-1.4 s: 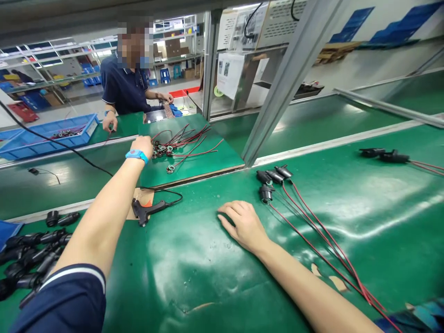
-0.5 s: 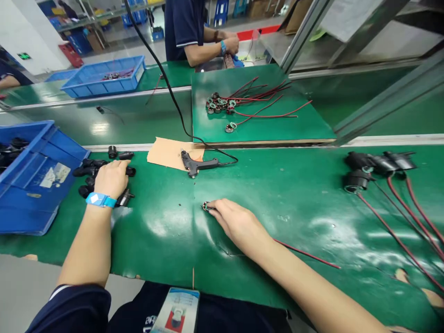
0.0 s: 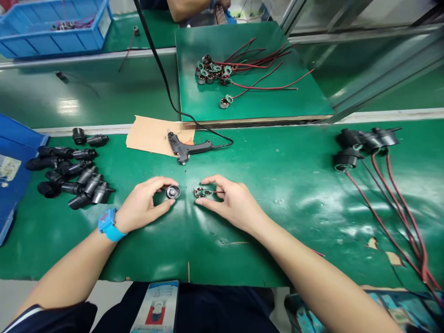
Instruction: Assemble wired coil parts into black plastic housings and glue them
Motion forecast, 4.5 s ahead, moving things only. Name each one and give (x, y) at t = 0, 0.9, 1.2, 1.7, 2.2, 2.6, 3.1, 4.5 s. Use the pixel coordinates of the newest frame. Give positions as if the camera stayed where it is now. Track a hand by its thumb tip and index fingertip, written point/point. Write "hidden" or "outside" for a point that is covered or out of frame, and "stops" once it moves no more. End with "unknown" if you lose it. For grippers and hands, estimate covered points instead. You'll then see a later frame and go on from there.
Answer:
wired coil with green circuit board: (200, 192) (193, 204) (194, 203) (195, 202) (194, 201) (195, 202) stops
black plastic housing: (171, 192) (186, 206) (186, 204) (188, 205) (186, 205) (184, 204) (183, 207) (188, 203)
left hand: (174, 198)/(178, 188) (194, 215)/(195, 202) (197, 216)/(196, 201) (198, 217)/(196, 200) (198, 215)/(193, 200) (191, 208)/(192, 202) (191, 208)/(192, 203) (202, 215)/(192, 200)
right hand: (197, 200)/(201, 186) (192, 214)/(192, 201) (201, 208)/(200, 196) (210, 200)/(211, 203) (210, 206)/(202, 200) (187, 211)/(191, 196) (192, 210)/(190, 196) (219, 220)/(219, 214)

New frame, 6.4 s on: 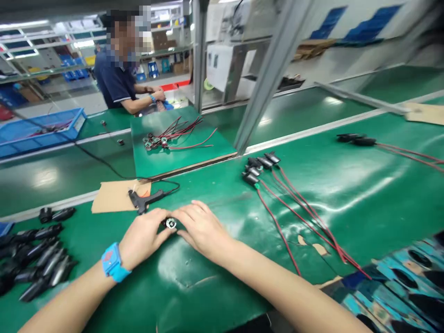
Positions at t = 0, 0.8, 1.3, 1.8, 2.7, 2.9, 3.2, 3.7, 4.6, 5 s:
wired coil with green circuit board: (171, 223) (154, 253) (153, 259) (164, 237) (157, 254) (161, 253) (161, 257) (160, 256) (165, 254) (166, 253)
black plastic housing: (61, 272) (61, 272) (61, 263) (133, 246) (152, 258) (157, 257) (158, 259) (158, 259) (155, 262) (156, 265)
left hand: (174, 225)/(175, 218) (158, 260)/(152, 235) (71, 261)/(49, 267) (125, 246)/(126, 241) (163, 260)/(155, 251) (163, 264)/(160, 246) (163, 265)/(161, 249) (163, 267)/(160, 250) (163, 261)/(157, 256) (160, 262)/(160, 258)
right hand: (179, 230)/(170, 216) (152, 259)/(152, 246) (148, 269)/(151, 258) (163, 244)/(165, 236) (158, 260)/(156, 247) (160, 258)/(158, 246) (162, 262)/(157, 251) (165, 245)/(159, 245) (161, 259)/(153, 244) (161, 262)/(152, 242)

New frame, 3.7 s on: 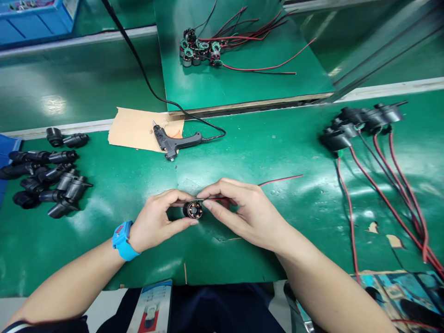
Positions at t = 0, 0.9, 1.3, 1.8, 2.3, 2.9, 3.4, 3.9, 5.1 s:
wired coil with green circuit board: (195, 210) (199, 207) (199, 207) (232, 179) (300, 158) stops
black plastic housing: (188, 210) (186, 213) (186, 214) (220, 183) (288, 153) stops
wired coil with green circuit board: hidden hidden hidden hidden hidden (217, 35) (172, 201) (170, 205) (183, 215)
left hand: (198, 221)/(195, 203) (199, 216)/(192, 209) (194, 214)/(194, 211) (229, 189)/(232, 175) (240, 60)/(241, 47) (214, 56)/(211, 46) (176, 202)/(176, 198) (171, 213)/(167, 191) (181, 229)/(183, 226)
right hand: (209, 202)/(200, 200) (198, 214)/(188, 196) (196, 216)/(186, 194) (276, 214)/(260, 209) (290, 211)/(291, 196) (275, 211)/(276, 196) (215, 203)/(211, 184) (181, 205)/(174, 203) (178, 225)/(175, 216)

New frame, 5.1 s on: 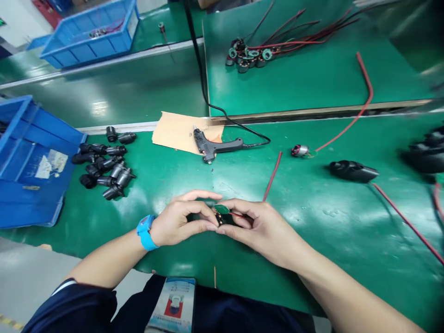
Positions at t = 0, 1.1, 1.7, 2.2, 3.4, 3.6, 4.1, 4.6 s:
wired coil with green circuit board: (221, 216) (236, 197) (216, 210) (217, 206) (217, 207) (219, 207) (224, 206) (224, 209)
black plastic housing: (125, 178) (204, 207) (209, 208) (211, 206) (209, 207) (208, 208) (210, 207) (211, 212)
left hand: (219, 230)/(220, 227) (210, 214)/(212, 200) (224, 219)/(215, 205) (221, 221)/(216, 202) (223, 222)/(214, 202) (224, 222)/(216, 207) (222, 219)/(218, 217) (221, 218)/(220, 211)
right hand: (215, 226)/(211, 217) (235, 206)/(233, 190) (219, 217)/(214, 202) (229, 216)/(222, 193) (234, 213)/(222, 201) (229, 220)/(217, 199) (226, 213)/(218, 196) (221, 213)/(219, 196)

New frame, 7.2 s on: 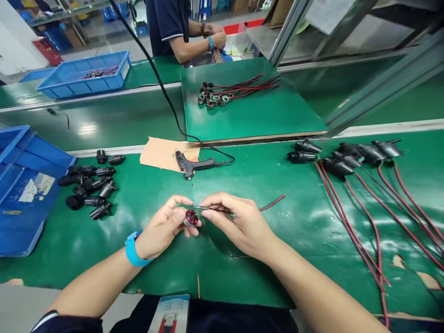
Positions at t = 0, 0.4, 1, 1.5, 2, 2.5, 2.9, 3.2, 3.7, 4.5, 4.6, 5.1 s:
wired red coil with green circuit board: (191, 218) (196, 220) (204, 219) (205, 214) (207, 216) (219, 206) (210, 219) (205, 222) (203, 222) (210, 223) (212, 224) (208, 221)
black plastic housing: (117, 160) (117, 160) (122, 160) (171, 209) (191, 228) (189, 217) (199, 224) (198, 223) (197, 221) (200, 223) stops
left hand: (186, 209)/(192, 206) (189, 209)/(199, 197) (123, 165)/(117, 162) (173, 212)/(168, 206) (205, 219)/(206, 219) (199, 227)/(200, 206) (206, 237)/(205, 221) (202, 236)/(205, 203) (206, 234)/(201, 198) (209, 234)/(206, 213) (209, 234)/(207, 214) (209, 231)/(204, 210)
right hand: (204, 213)/(199, 210) (191, 230)/(191, 224) (203, 227)/(202, 215) (205, 223)/(203, 212) (206, 222)/(202, 211) (215, 212)/(213, 199) (206, 225)/(202, 212) (200, 229)/(196, 219) (215, 214)/(219, 218) (207, 228)/(202, 213) (208, 230)/(202, 212) (218, 229)/(215, 205)

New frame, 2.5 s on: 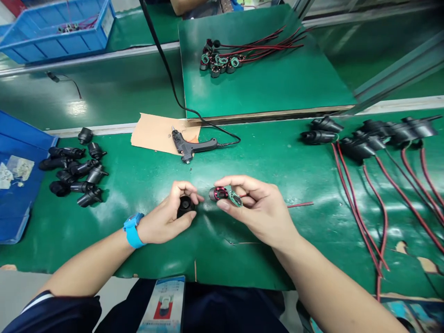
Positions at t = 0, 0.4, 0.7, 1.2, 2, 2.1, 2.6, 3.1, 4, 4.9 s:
black plastic housing: (318, 138) (318, 138) (318, 138) (318, 138) (318, 138) (318, 138) (318, 138) (318, 138) (310, 134) (360, 116)
wired red coil with green circuit board: (220, 193) (207, 207) (202, 209) (201, 210) (209, 210) (211, 211) (207, 208) (271, 174) hidden (342, 139)
black plastic housing: (185, 205) (191, 212) (190, 210) (192, 207) (201, 208) (202, 207) (201, 209) (278, 174) (325, 140) (374, 120)
left hand: (197, 216)/(198, 194) (204, 226)/(204, 209) (200, 225)/(204, 189) (204, 223)/(199, 184) (208, 222)/(204, 202) (207, 223)/(206, 203) (208, 220)/(202, 198) (261, 177)/(267, 170) (288, 149)/(317, 124) (339, 130)/(357, 111)
right hand: (215, 201)/(214, 186) (204, 215)/(200, 201) (198, 219)/(193, 207) (215, 202)/(219, 206) (205, 217)/(200, 201) (206, 218)/(200, 200) (218, 218)/(215, 192) (283, 232)/(274, 213) (319, 135)/(332, 122) (295, 215)/(291, 197)

